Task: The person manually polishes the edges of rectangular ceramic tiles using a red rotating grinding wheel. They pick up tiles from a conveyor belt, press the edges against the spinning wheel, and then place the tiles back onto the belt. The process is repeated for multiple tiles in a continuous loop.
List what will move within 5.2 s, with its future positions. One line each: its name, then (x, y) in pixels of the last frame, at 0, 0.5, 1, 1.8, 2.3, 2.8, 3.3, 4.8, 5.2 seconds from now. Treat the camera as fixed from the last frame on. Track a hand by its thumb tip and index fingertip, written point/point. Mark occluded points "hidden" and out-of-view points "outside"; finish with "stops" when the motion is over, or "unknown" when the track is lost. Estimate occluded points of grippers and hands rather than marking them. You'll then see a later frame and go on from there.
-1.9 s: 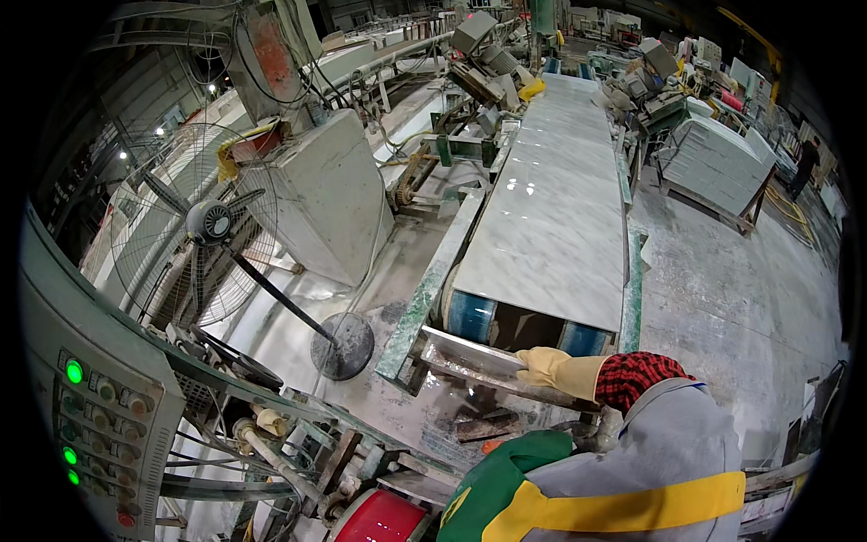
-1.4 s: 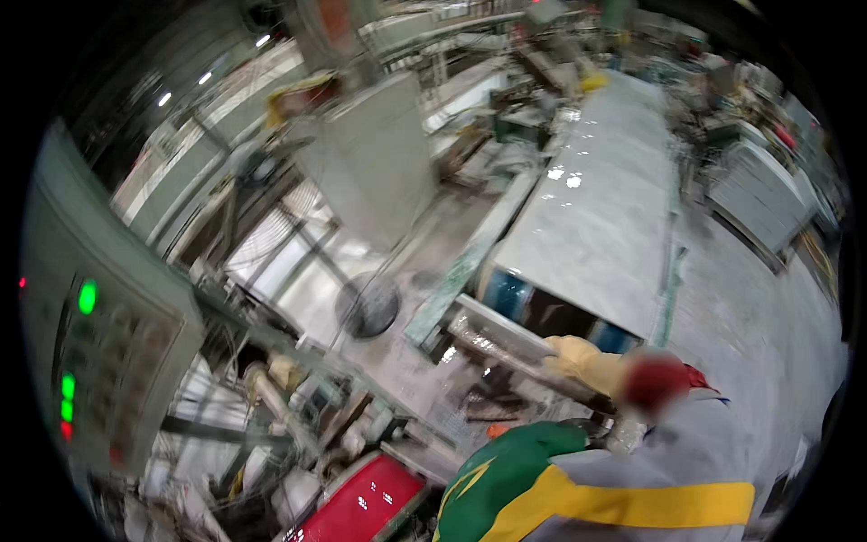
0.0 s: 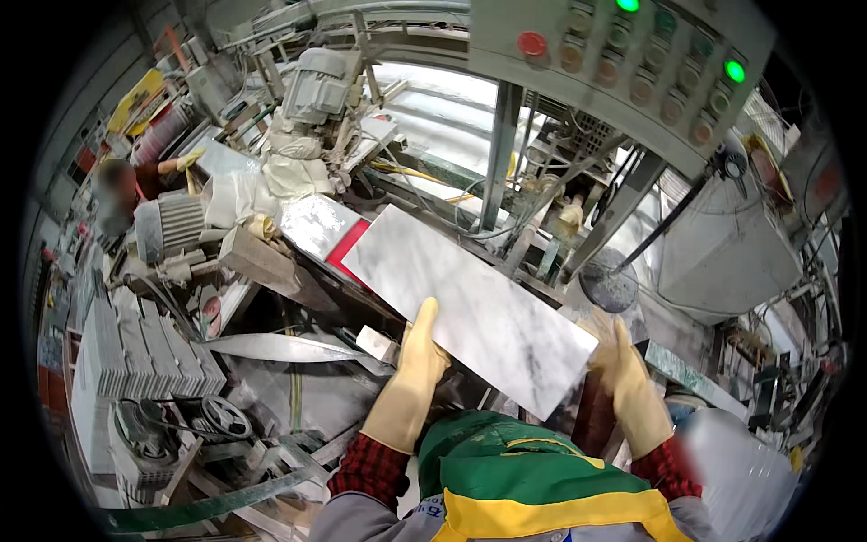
white marbled rectangular tile: (467, 309) (421, 295) (405, 285) (379, 265) (368, 261) (360, 259) stops
white marbled rectangular tile: (660, 475) (660, 475) (660, 475) (660, 475) (658, 460) (656, 450) (641, 459) (634, 443) (634, 441)
left hand: (426, 306)/(435, 298) (392, 288)/(401, 285) (394, 321)/(415, 328) (483, 306)/(489, 280) (465, 298)/(470, 277) (450, 306)/(453, 282) (448, 309)/(452, 287) stops
right hand: (602, 319)/(582, 311) (498, 338)/(504, 335) (483, 331)/(487, 325) (511, 343)/(507, 341) (659, 472)/(694, 467) (666, 476)/(691, 478) (665, 473)/(673, 476) (635, 461)/(644, 455) (636, 461)/(645, 455)

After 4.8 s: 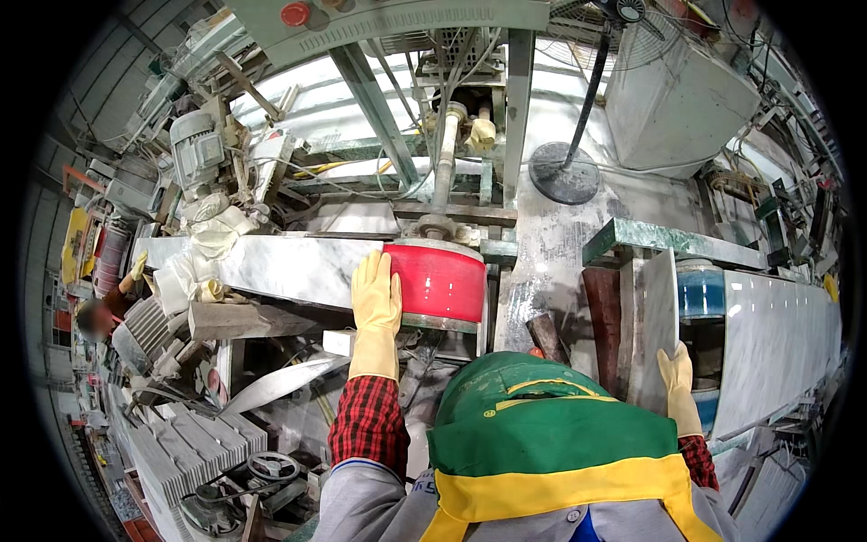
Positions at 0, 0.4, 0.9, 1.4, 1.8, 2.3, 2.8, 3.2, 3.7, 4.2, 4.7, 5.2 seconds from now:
white marbled rectangular tile: (298, 268) (296, 270) (291, 269) (292, 267) (294, 272) (273, 268) stops
white marbled rectangular tile: (660, 328) (658, 326) (659, 323) (658, 322) (641, 323) (507, 278) (452, 294) (441, 287) (427, 281) (418, 283) (418, 279) (426, 280)
left hand: (396, 275)/(387, 256) (391, 276)/(382, 257) (385, 275)/(375, 257) (381, 282)/(367, 265) (397, 292)/(380, 273) (524, 312)/(531, 298) (446, 301)/(461, 300) (430, 290)/(440, 287) (425, 295)/(443, 289) (398, 288)/(399, 279) (386, 272)/(368, 249) (372, 271)/(359, 249)
right hand: (661, 351)/(669, 341) (662, 351)/(671, 341) (662, 350)/(669, 340) (662, 350)/(669, 340) (652, 364)/(657, 352) (569, 297)/(562, 272) (613, 290)/(608, 283) (565, 295)/(559, 298) (551, 282)/(549, 286) (527, 294)/(533, 287) (539, 291)/(534, 285) (654, 359)/(666, 347)

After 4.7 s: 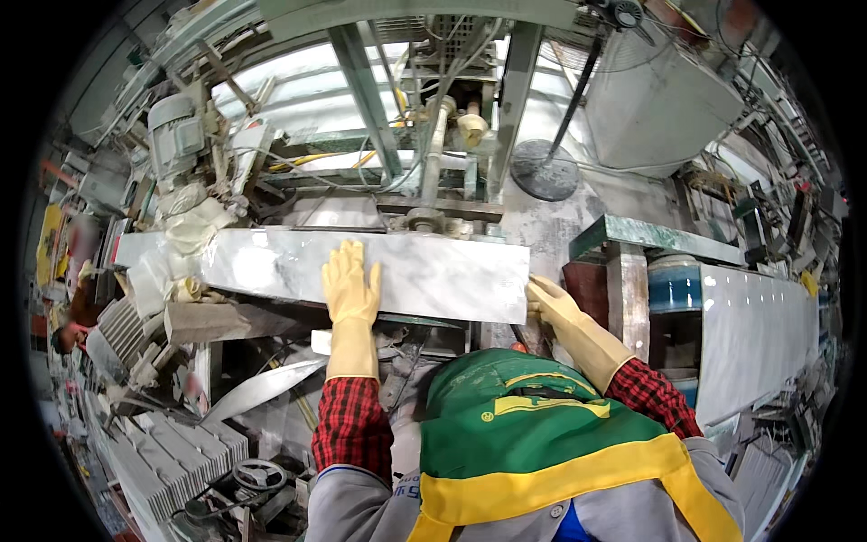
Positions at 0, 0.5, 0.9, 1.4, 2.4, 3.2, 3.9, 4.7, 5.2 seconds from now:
white marbled rectangular tile: (413, 275) (412, 277) (408, 276) (399, 276) (378, 272) hidden hidden hidden hidden
white marbled rectangular tile: (718, 339) (718, 339) (718, 339) (718, 339) (718, 339) (718, 339) (734, 351) (711, 342) (702, 326)
left hand: (374, 269)/(356, 245) (359, 269)/(345, 245) (359, 265)/(343, 244) (354, 264)/(337, 244) (365, 281)/(346, 264) (381, 262)/(377, 246) (367, 268)/(365, 252) (333, 272)/(330, 257) (326, 293)/(316, 275)
right hand: (530, 286)/(522, 280) (640, 349)/(651, 338) (605, 365)/(630, 347) (614, 368)/(626, 350) (619, 321)/(620, 322) (613, 331)/(611, 334) (689, 326)/(703, 311) (676, 341)/(698, 327) (690, 341)/(700, 345)

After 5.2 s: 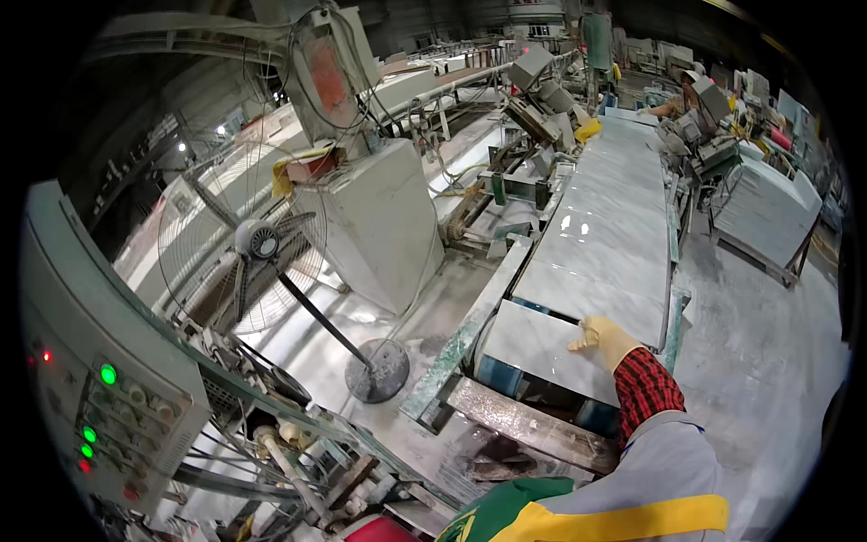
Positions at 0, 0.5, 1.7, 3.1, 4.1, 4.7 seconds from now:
white marbled rectangular tile: (553, 351) (543, 382) (521, 409) stops
right hand: (569, 353)/(584, 334) (560, 374)/(574, 362) (551, 424)/(555, 415) stops

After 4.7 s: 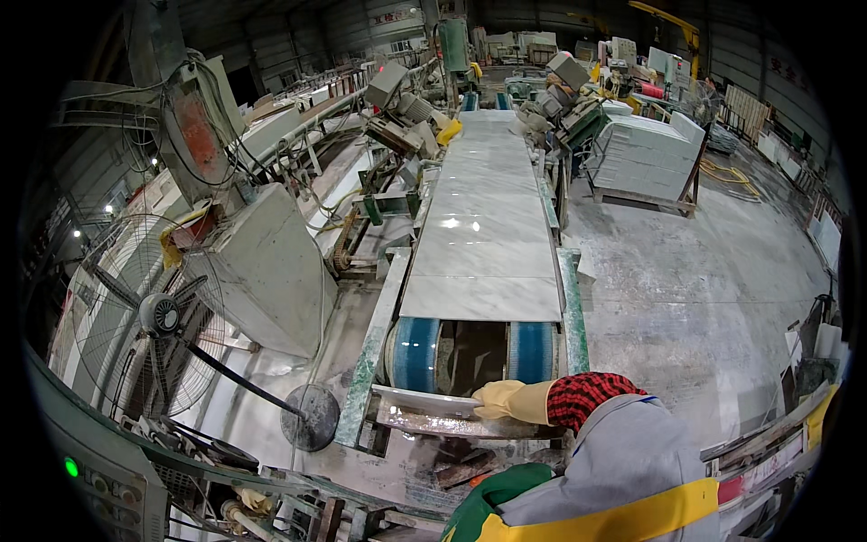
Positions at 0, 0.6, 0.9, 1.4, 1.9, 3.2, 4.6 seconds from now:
left hand: outside (361, 529)/(347, 527) (366, 519)/(352, 516) (363, 518)/(350, 516) (361, 517)/(349, 514) (362, 518)/(350, 515) outside

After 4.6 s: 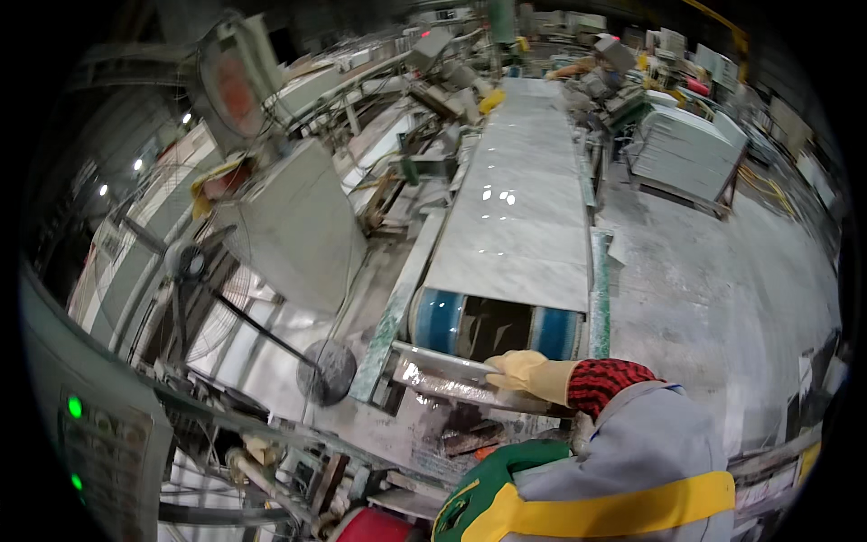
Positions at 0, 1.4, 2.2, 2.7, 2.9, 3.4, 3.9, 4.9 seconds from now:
white marbled rectangular tile: (461, 369) outside outside outside outside outside outside outside
white marbled rectangular tile: (508, 278) (508, 278) (508, 278) (508, 278) (508, 278) (508, 278) (502, 291) (493, 313)
left hand: outside outside outside outside outside (385, 532)/(341, 526) (376, 541)/(340, 536) outside
right hand: (492, 380)/(489, 369) (313, 490)/(289, 473) (352, 504)/(365, 493) (360, 513)/(371, 497) (365, 523)/(376, 508) (397, 491)/(378, 473) (498, 332)/(491, 299) (506, 330)/(497, 300)

